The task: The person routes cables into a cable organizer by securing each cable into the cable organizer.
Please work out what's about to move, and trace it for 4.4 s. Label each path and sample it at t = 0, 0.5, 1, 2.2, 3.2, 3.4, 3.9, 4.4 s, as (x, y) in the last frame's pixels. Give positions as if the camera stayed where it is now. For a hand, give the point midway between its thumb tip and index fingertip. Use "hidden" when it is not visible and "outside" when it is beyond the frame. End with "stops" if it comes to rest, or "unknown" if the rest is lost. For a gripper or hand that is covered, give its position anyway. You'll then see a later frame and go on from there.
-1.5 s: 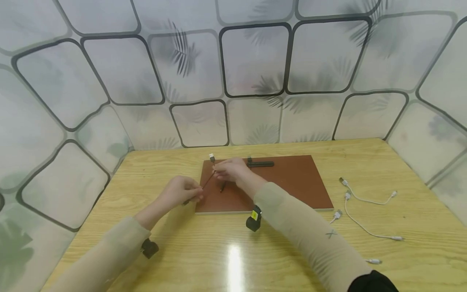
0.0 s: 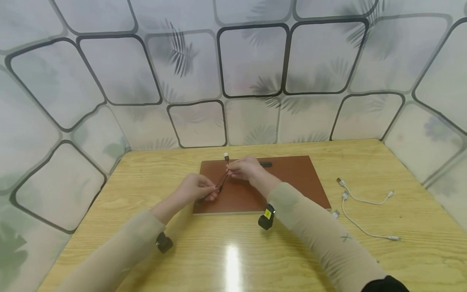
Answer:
black USB cable: (220, 183) (224, 182) (228, 181) (236, 179) (239, 178) (239, 178) (239, 175) (239, 174)
left hand: (216, 190) (221, 190) (225, 188) (232, 184) (236, 183) (236, 182) (236, 178) (236, 176)
right hand: (227, 167) (233, 166) (237, 166) (247, 166) (251, 165) stops

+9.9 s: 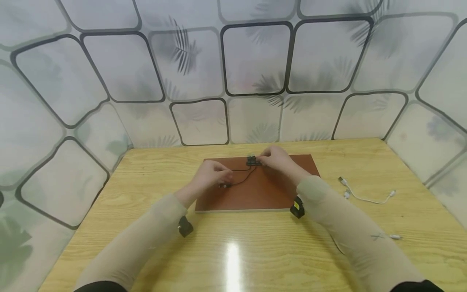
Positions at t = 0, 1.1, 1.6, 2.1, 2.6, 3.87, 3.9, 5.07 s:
left hand: (232, 174) (245, 172) (257, 178) (266, 182) (272, 189) (289, 199) (289, 199) (311, 211)
right hand: (258, 158) (269, 169) (278, 177) (284, 189) (292, 197) (317, 209) (318, 210) (343, 225)

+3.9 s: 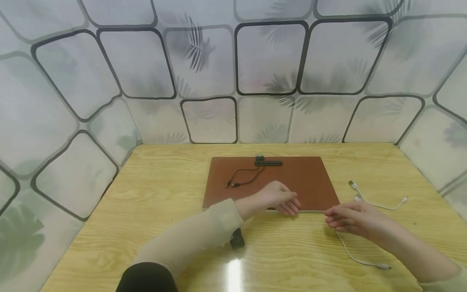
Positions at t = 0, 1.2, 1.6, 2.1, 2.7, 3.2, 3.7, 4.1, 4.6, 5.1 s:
left hand: (299, 201) (320, 214) (326, 215) (329, 217) (333, 220) (336, 224) (342, 229) (343, 230) (339, 233) (338, 230)
right hand: (328, 213) (355, 230) (361, 234) (366, 242) (372, 251) (376, 254) (374, 263) (372, 261) (369, 260) (368, 257)

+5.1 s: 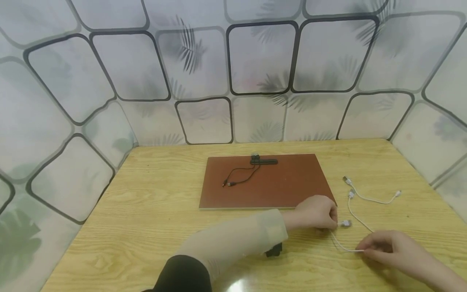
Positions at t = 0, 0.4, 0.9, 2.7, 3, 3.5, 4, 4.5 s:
white USB cable: (339, 245) (338, 235) (336, 232) (321, 215) (317, 213) (311, 206) (304, 202) (301, 198)
left hand: (332, 225) (336, 217) (331, 215) (316, 195) (313, 192) (305, 187) (298, 184) (293, 181)
right hand: (362, 251) (361, 246) (357, 242) unknown

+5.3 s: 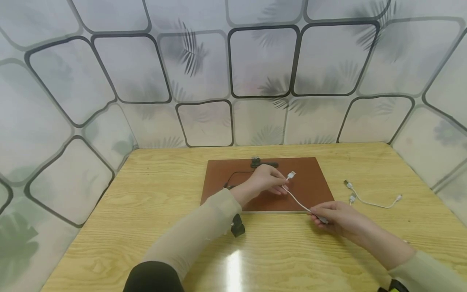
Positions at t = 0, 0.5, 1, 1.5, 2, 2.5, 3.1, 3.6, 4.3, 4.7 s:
white USB cable: (296, 200) (292, 197) (289, 196) (288, 195) (285, 194) (282, 190) (279, 187) (277, 184) (275, 179) (275, 177)
left hand: (288, 183) (283, 180) (281, 179) (278, 179) (276, 178) (273, 176) (270, 173) (267, 170) (265, 165) (265, 166)
right hand: (307, 213) (302, 209) (299, 207) (298, 206) (295, 205) (294, 201) (291, 196) (287, 191) (284, 184) (285, 181)

